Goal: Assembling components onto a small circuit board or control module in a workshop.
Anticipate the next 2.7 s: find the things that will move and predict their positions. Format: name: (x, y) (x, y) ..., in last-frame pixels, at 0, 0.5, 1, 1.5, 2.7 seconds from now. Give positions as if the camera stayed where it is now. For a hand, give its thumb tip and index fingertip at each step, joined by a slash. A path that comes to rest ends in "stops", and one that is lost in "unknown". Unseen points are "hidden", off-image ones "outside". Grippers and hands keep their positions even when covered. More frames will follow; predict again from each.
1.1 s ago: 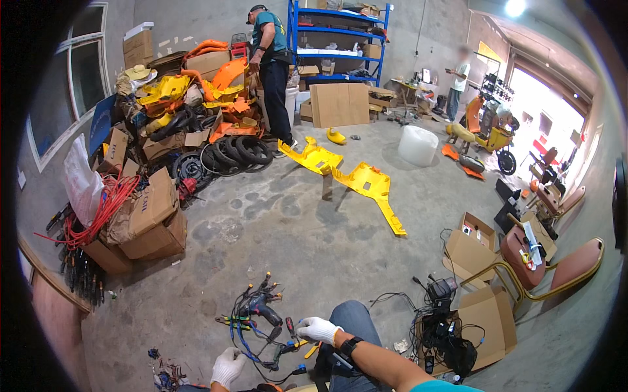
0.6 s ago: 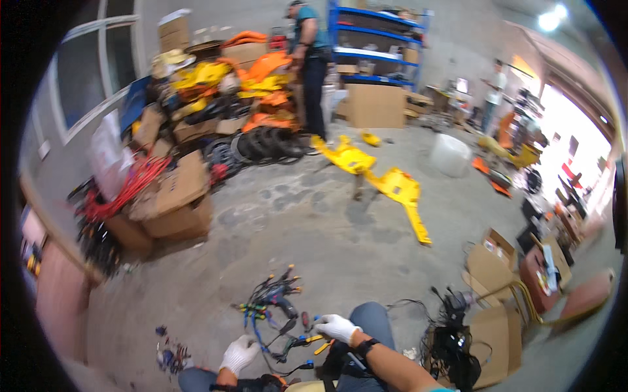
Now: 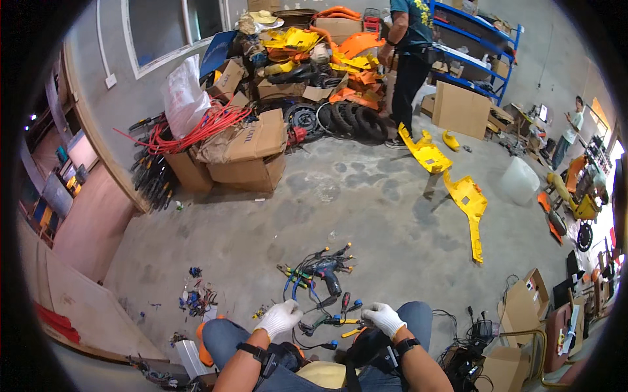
left hand: (300, 312)/(294, 307) (302, 309)/(297, 305) (304, 296)/(301, 293) (299, 310)/(293, 306) (296, 302)/(290, 300)
right hand: (363, 312)/(362, 313) (365, 314)/(365, 314) (365, 315)/(366, 316) (356, 322)/(357, 325) (349, 320)/(349, 322)

